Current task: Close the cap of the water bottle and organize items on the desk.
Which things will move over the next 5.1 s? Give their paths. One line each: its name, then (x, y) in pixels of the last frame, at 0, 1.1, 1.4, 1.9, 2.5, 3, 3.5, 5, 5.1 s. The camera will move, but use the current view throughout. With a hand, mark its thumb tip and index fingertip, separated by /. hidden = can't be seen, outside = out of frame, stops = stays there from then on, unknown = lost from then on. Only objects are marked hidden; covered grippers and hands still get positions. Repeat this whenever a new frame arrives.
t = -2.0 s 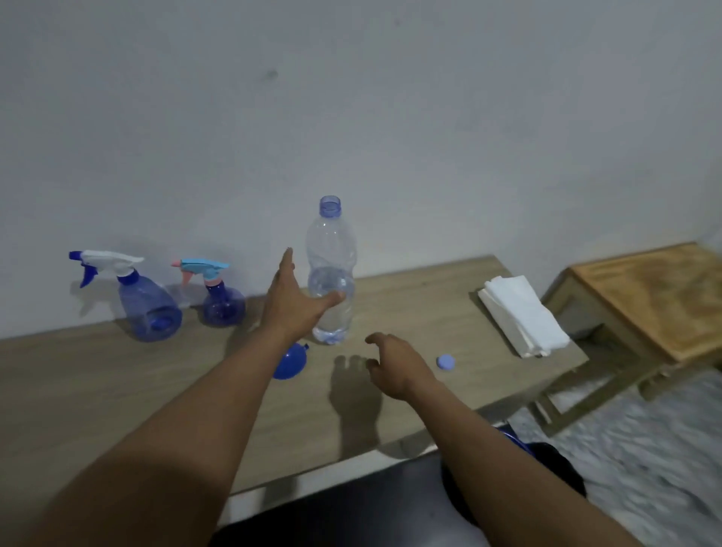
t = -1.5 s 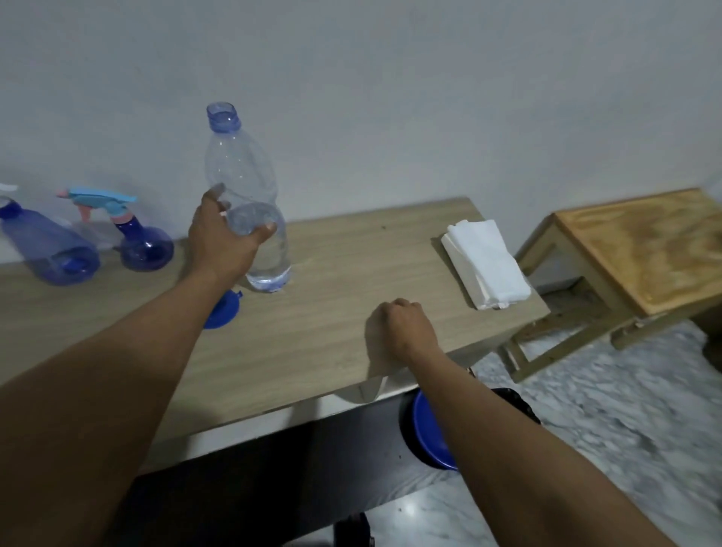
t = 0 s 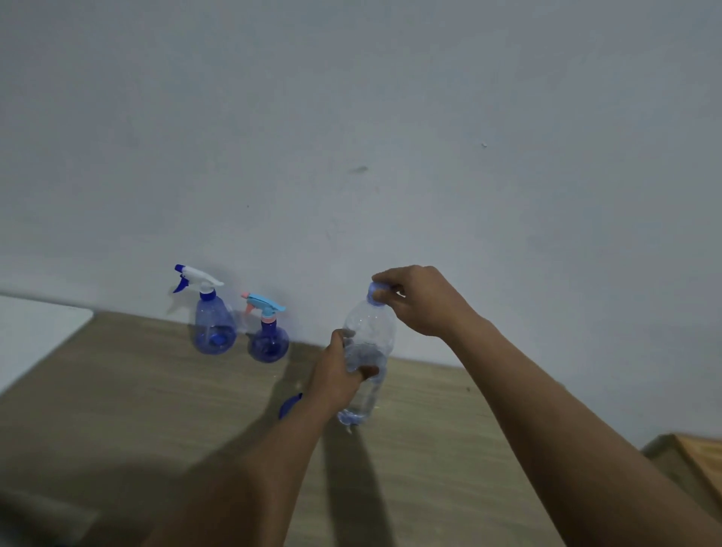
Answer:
large clear plastic water bottle: (365, 355) (367, 356) (367, 355) (367, 353) (369, 349) (370, 339) (382, 302) (401, 346) (401, 346)
light blue bottle cap: (378, 293) (382, 295) (383, 291) (384, 291) (382, 290) (386, 278) (396, 249) (393, 256) (393, 256)
blue plastic funnel: (289, 407) (289, 407) (289, 407) (289, 407) (307, 411) (313, 393) (322, 356) stops
left hand: (377, 370)/(355, 337) (379, 363)/(356, 335) (380, 363)/(355, 333) (383, 361)/(356, 342) (309, 419)/(297, 386) (314, 400)/(304, 378) (323, 363)/(317, 349) (512, 413)/(525, 401) (531, 417)/(544, 407)
right hand: (380, 289)/(377, 289) (365, 291)/(388, 294) (374, 293)/(379, 288) (375, 293)/(382, 285) (351, 368)/(404, 320) (357, 356)/(405, 307) (365, 315)/(412, 278) (571, 461)/(580, 463) (586, 473)/(592, 473)

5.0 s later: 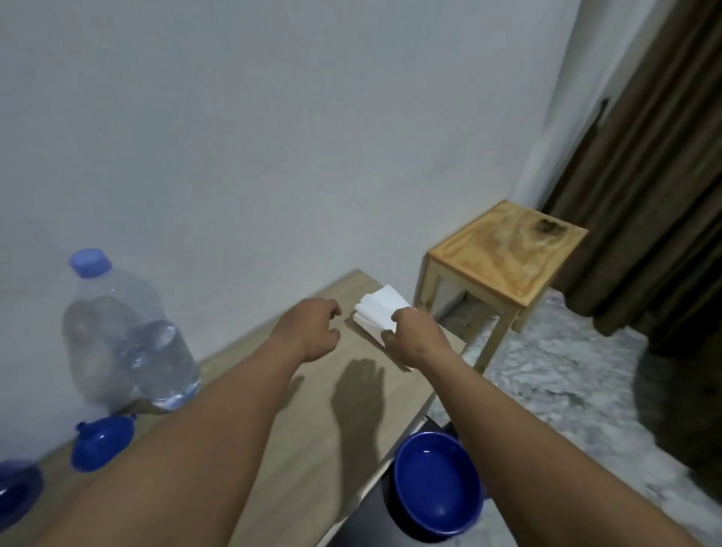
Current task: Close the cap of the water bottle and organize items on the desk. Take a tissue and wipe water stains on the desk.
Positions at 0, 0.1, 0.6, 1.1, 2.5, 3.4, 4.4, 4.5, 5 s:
single white tissue: hidden hidden (397, 313) (398, 315) (408, 289) (383, 239) outside outside outside
left hand: (335, 328)/(339, 310) (350, 318)/(354, 302) (379, 313)/(388, 297) (383, 309)/(394, 302) (387, 268)/(391, 273) (354, 227)/(362, 225) outside outside outside
right hand: (390, 330)/(396, 324) (402, 328)/(405, 323) (408, 328)/(411, 332) (411, 316)/(415, 321) (427, 267)/(419, 268) (415, 224)/(406, 225) outside outside outside

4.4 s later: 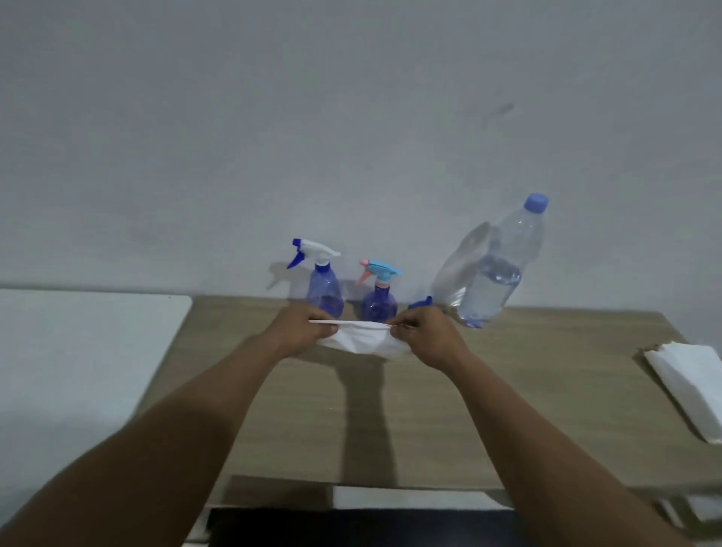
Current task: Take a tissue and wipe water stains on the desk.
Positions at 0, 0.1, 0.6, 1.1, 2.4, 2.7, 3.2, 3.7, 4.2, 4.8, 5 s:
single white tissue: (361, 337) (337, 347) (308, 366) (308, 365) (484, 383) (457, 395) (331, 389) (292, 416) (430, 453) (563, 449) (575, 467)
left hand: (334, 331)/(335, 329) (307, 339)/(310, 339) (276, 338)/(281, 328) (297, 359)/(293, 341) (482, 378)/(464, 351) (453, 391)/(440, 362) (322, 384)/(317, 356) (279, 417)/(273, 384) (431, 456)/(405, 414) (561, 452)/(532, 412) (577, 488)/(548, 434)
right hand: (396, 332)/(389, 328) (370, 339)/(364, 337) (333, 338)/(329, 332) (311, 363)/(322, 336) (495, 385)/(492, 361) (466, 402)/(471, 373) (336, 392)/(346, 363) (299, 424)/(305, 390) (441, 461)/(435, 433) (587, 456)/(565, 419) (597, 484)/(578, 441)

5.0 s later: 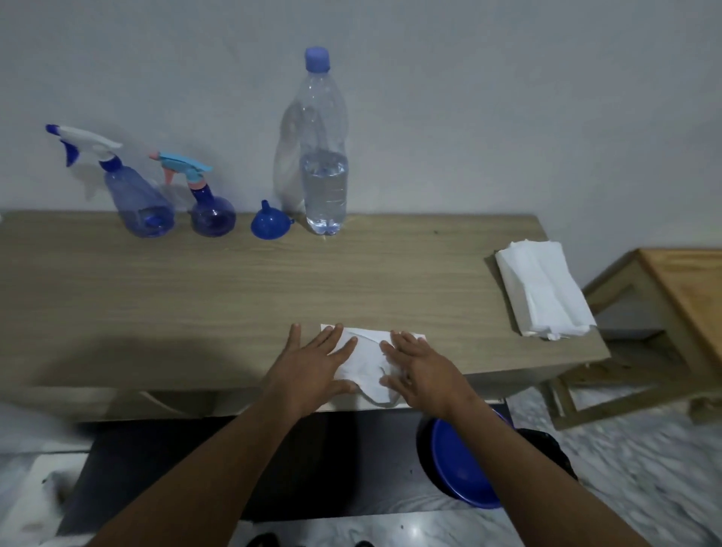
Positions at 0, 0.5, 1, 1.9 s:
single white tissue: (369, 362) (391, 352) (560, 364) (648, 460)
left hand: (359, 380)/(354, 333) (369, 340)/(377, 329) (519, 335)/(544, 330) (638, 442)/(647, 441)
right hand: (383, 375)/(384, 338) (412, 353)/(415, 349) (615, 401)/(616, 398) (665, 472)/(667, 467)

